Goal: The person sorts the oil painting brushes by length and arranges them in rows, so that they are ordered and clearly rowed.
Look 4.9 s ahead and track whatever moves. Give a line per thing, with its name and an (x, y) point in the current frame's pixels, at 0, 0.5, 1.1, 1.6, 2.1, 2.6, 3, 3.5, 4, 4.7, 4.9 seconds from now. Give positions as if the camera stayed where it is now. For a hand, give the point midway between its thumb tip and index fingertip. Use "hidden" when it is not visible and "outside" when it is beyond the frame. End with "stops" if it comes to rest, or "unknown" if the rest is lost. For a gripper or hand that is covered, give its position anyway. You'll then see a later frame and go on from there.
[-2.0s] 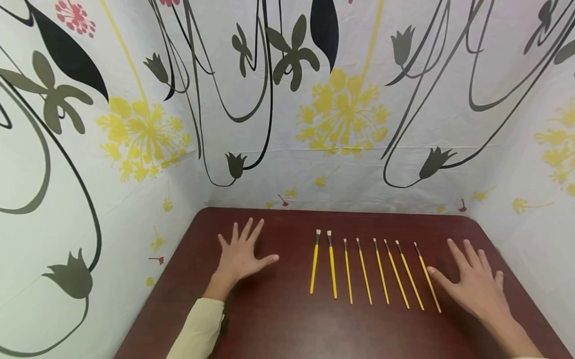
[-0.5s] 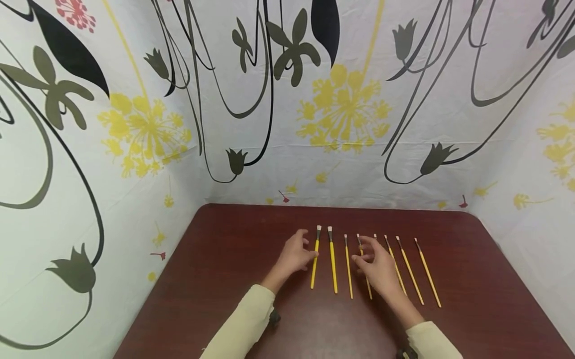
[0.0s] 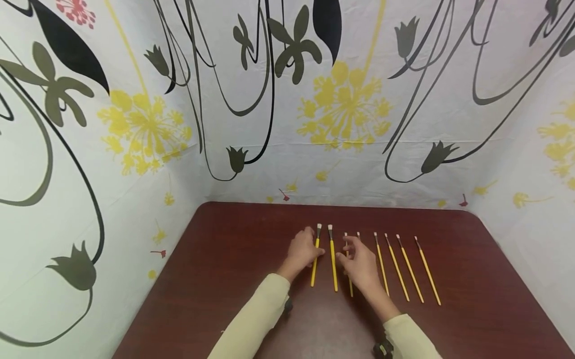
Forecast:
thick yellow paintbrush: (316, 255) (315, 255) (314, 253) (307, 248) (301, 250) (304, 250) (306, 248) (304, 245) (302, 242) (299, 233) (298, 229)
thick yellow paintbrush: (333, 258) (333, 258) (333, 258) (333, 258) (333, 258) (333, 258) (335, 258) (333, 252) (331, 246) (327, 240) (327, 240)
left hand: (324, 244) (323, 244) (322, 241) (313, 234) (308, 236) (310, 236) (312, 235) (310, 232) (307, 230) (306, 222) (305, 219)
right hand: (345, 245) (343, 245) (343, 245) (342, 244) (337, 248) (337, 249) (340, 251) (336, 244) (336, 237) (332, 231) (333, 231)

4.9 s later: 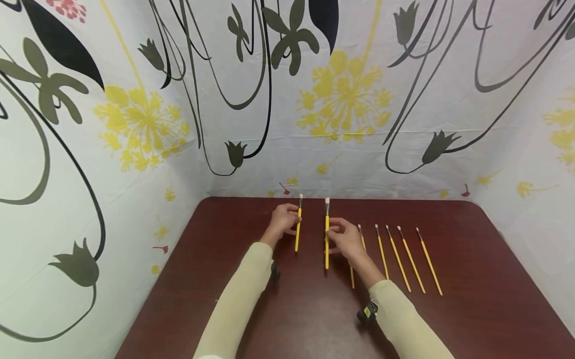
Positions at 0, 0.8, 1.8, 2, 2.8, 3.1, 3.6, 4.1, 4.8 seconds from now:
thick yellow paintbrush: (327, 233) (327, 235) (325, 236) (326, 235) (319, 223) stops
left hand: (305, 213) (306, 213) (304, 214) (303, 213) (291, 206) (293, 205) (296, 206) (301, 206) (323, 215)
right hand: (333, 225) (332, 226) (331, 228) (332, 227) (324, 216) (322, 216) (319, 217) (322, 215) (367, 214)

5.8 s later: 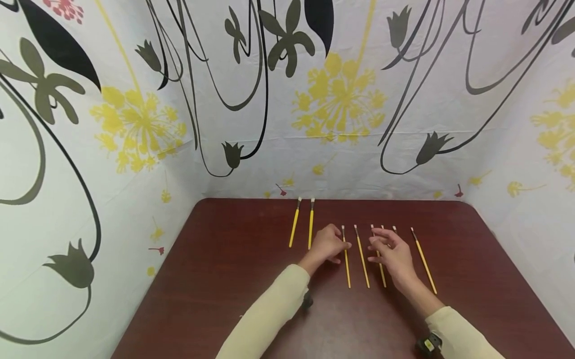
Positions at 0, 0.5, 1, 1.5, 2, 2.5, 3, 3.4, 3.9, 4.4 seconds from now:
thin yellow paintbrush: (346, 257) (346, 257) (347, 254) (349, 254) (350, 247) (333, 251) (328, 256) stops
left hand: (351, 241) (351, 240) (349, 238) (352, 242) (352, 232) (335, 239) (329, 242) (329, 244) (328, 244) (325, 242)
right hand: (376, 235) (373, 236) (369, 237) (371, 237) (372, 236) (367, 241) (363, 242) (365, 243) (365, 243) (363, 238)

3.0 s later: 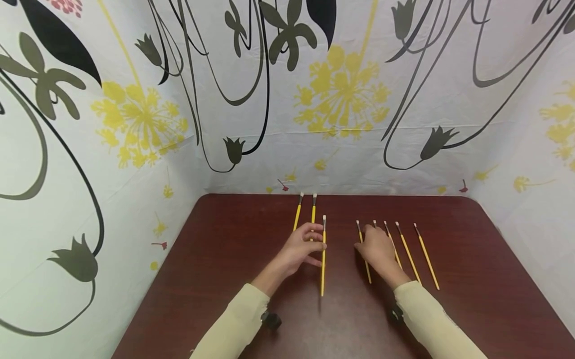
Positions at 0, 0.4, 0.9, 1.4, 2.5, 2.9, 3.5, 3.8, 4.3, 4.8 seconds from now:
thin yellow paintbrush: (323, 256) (323, 257) (322, 257) (320, 254) (294, 267) (284, 279) stops
thin yellow paintbrush: (364, 252) (364, 252) (365, 251) (363, 248) (337, 263) (323, 270) (315, 279) (315, 283) (313, 286) (310, 287)
left hand: (331, 238) (331, 240) (330, 240) (326, 238) (304, 251) (295, 264) stops
right hand: (365, 239) (367, 239) (368, 240) (366, 234) (343, 249) (327, 254) (319, 263) (319, 267) (317, 271) (316, 272)

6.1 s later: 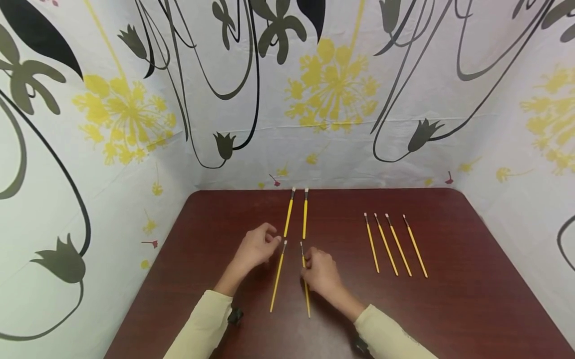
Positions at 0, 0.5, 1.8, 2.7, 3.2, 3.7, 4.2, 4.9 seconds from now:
thin yellow paintbrush: (371, 242) (371, 242) (371, 242) (372, 243) (372, 239) (359, 237) (351, 244) (333, 254)
left hand: (284, 235) (296, 225) (371, 225) (375, 225) (377, 225) (364, 223) (356, 228) (339, 237)
right hand: (310, 265) (336, 243) (396, 224) (397, 225) (397, 226) (395, 227) (388, 233) (386, 232)

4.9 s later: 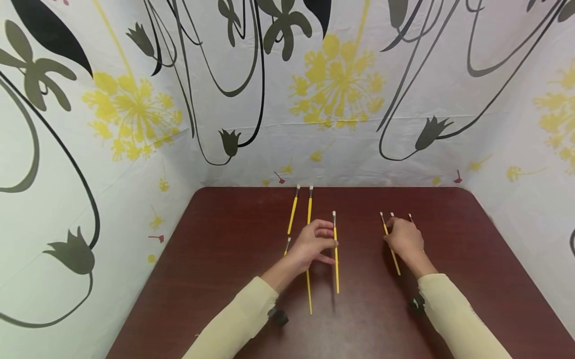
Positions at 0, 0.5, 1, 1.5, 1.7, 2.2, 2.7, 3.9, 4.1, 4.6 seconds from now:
thin yellow paintbrush: (336, 252) (335, 252) (333, 252) (332, 265) (330, 270) (331, 275) stops
thin yellow paintbrush: (390, 243) (389, 243) (377, 242) (369, 253) (366, 254) (361, 255) (360, 259) (354, 280) stops
left hand: (342, 235) (341, 236) (339, 236) (339, 249) (338, 255) (337, 260) (336, 262) (326, 235) (316, 226) (309, 220)
right hand: (391, 232) (392, 232) (380, 229) (373, 239) (370, 241) (366, 241) (364, 245) (357, 268) stops

